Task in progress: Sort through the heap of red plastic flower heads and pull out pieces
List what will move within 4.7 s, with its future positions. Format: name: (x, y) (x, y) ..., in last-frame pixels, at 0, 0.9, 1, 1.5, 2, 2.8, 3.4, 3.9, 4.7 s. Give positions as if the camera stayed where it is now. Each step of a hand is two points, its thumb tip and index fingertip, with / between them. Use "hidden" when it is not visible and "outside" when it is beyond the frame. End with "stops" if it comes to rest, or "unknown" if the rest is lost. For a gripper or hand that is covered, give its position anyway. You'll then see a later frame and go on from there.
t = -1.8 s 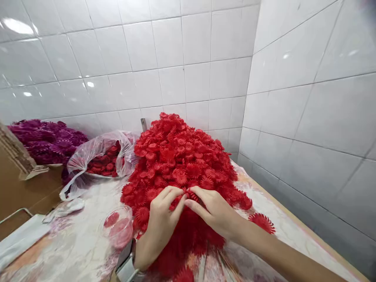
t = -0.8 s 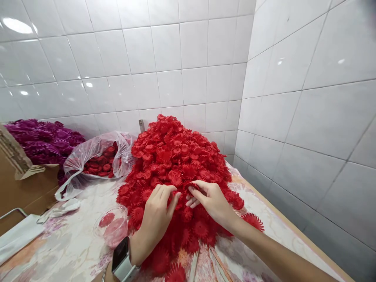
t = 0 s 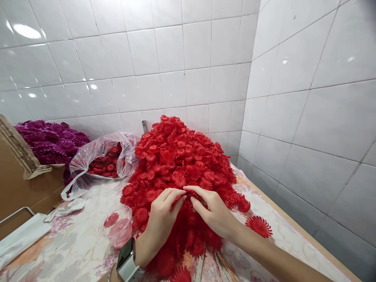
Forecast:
small stack of red plastic flower heads: (188, 194) (193, 189) (192, 189) (203, 179) (191, 190) (190, 194) (191, 195) (191, 194) (192, 192)
left hand: (184, 198)/(187, 196) (181, 197)/(185, 197) (181, 196)/(184, 197) (160, 184)/(169, 180) (183, 196)/(186, 193) (183, 200)/(190, 196) (184, 200)/(190, 199) stops
right hand: (191, 198)/(181, 190) (197, 188)/(185, 188) (195, 188)/(185, 188) (205, 182)/(197, 178) (191, 191)/(191, 197) (190, 195)/(185, 201) (191, 198)/(181, 195) (191, 197)/(182, 197) (187, 194)/(194, 205)

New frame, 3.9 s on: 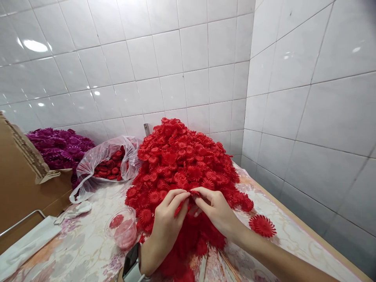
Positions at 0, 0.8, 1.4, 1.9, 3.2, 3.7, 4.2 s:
small stack of red plastic flower heads: (193, 194) (194, 192) (188, 196) (209, 175) (208, 180) (209, 180) (206, 185)
left hand: (186, 200)/(192, 197) (188, 201)/(193, 197) (183, 199)/(188, 197) (169, 190)/(174, 182) unknown
right hand: (192, 197)/(184, 198) (188, 194)/(196, 205) (192, 202)/(180, 191) (213, 177)/(204, 169) (212, 181)/(203, 176) (212, 181)/(202, 176) (209, 185)/(200, 180)

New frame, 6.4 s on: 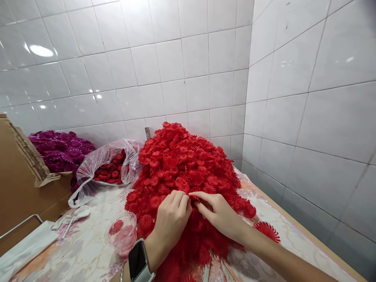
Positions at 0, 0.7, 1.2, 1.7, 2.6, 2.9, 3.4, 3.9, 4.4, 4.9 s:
small stack of red plastic flower heads: (194, 199) (202, 187) (198, 195) (196, 195) (191, 195) (195, 195) (195, 194) (192, 198) (196, 199) (195, 193)
left hand: (187, 199)/(189, 205) (174, 193)/(179, 189) (196, 201)/(196, 198) (197, 197)/(204, 191) (191, 194)/(185, 208) (196, 196)/(194, 202) (195, 196)/(189, 210) (191, 191)/(198, 218) (200, 197)/(203, 207) (195, 194)/(195, 202)
right hand: (197, 202)/(187, 200) (202, 185)/(199, 189) (197, 194)/(200, 203) (196, 197)/(197, 201) (199, 193)/(199, 197) (200, 192)/(198, 196) (201, 190)/(200, 195) (195, 203)/(195, 199) (201, 197)/(199, 203) (208, 182)/(211, 186)

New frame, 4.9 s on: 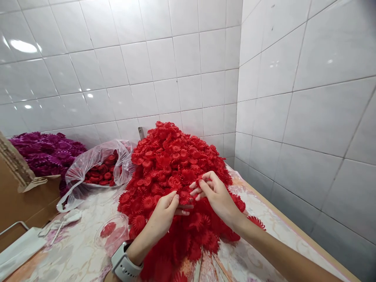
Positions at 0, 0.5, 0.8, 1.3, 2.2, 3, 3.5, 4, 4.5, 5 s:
small stack of red plastic flower heads: (186, 192) (186, 194) (187, 195) (181, 198) (183, 197) (186, 190) (187, 192) (197, 186) (203, 181) (187, 195)
left hand: (186, 193)/(186, 201) (188, 195)/(188, 198) (188, 195)/(183, 206) (189, 198)/(178, 208) (190, 201)/(185, 210) (178, 188)/(176, 195) (183, 192)/(183, 197) (174, 187)/(174, 194) (173, 186)/(174, 185) (188, 198)/(191, 196)
right hand: (199, 180)/(201, 184) (191, 194)/(193, 198) (194, 189)/(192, 191) (184, 204)/(184, 203) (184, 200)/(189, 201) (197, 180)/(201, 185) (189, 190)/(197, 194) (196, 182)/(201, 186) (198, 184)/(198, 177) (192, 196)/(189, 192)

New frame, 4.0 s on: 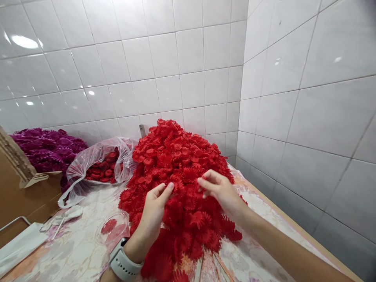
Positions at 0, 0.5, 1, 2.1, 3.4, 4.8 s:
small stack of red plastic flower heads: (199, 184) (205, 179) (188, 193) (189, 199) (188, 192) (189, 195)
left hand: (175, 185)/(175, 192) (175, 183)/(175, 182) (190, 196)/(193, 194) (186, 206)/(195, 203) (190, 195)/(193, 194) (189, 193)/(183, 207)
right hand: (198, 180)/(203, 184) (200, 183)/(200, 175) (194, 194)/(191, 190) (196, 202)/(189, 202) (193, 196)/(192, 197) (195, 188)/(193, 194)

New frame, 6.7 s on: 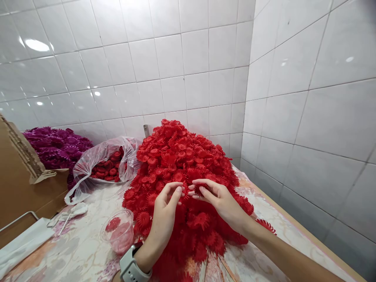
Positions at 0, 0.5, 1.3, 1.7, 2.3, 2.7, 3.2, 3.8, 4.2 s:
small stack of red plastic flower heads: (188, 189) (189, 192) (194, 193) (192, 193) (198, 194) (221, 170) (198, 188) (199, 201) (191, 195)
left hand: (182, 188)/(185, 187) (182, 188)/(184, 188) (190, 195)/(190, 194) (190, 195)/(191, 195) (186, 200)/(190, 205) (180, 197)/(185, 195) (183, 193)/(187, 187) (191, 202)/(196, 200) (183, 195)/(187, 195)
right hand: (198, 185)/(195, 184) (195, 188)/(189, 192) (194, 192)/(198, 200) (193, 192)/(199, 206) (207, 192)/(202, 199) (220, 171)/(214, 170) (198, 189)/(197, 195) (198, 204)/(190, 210) (193, 197)/(188, 205)

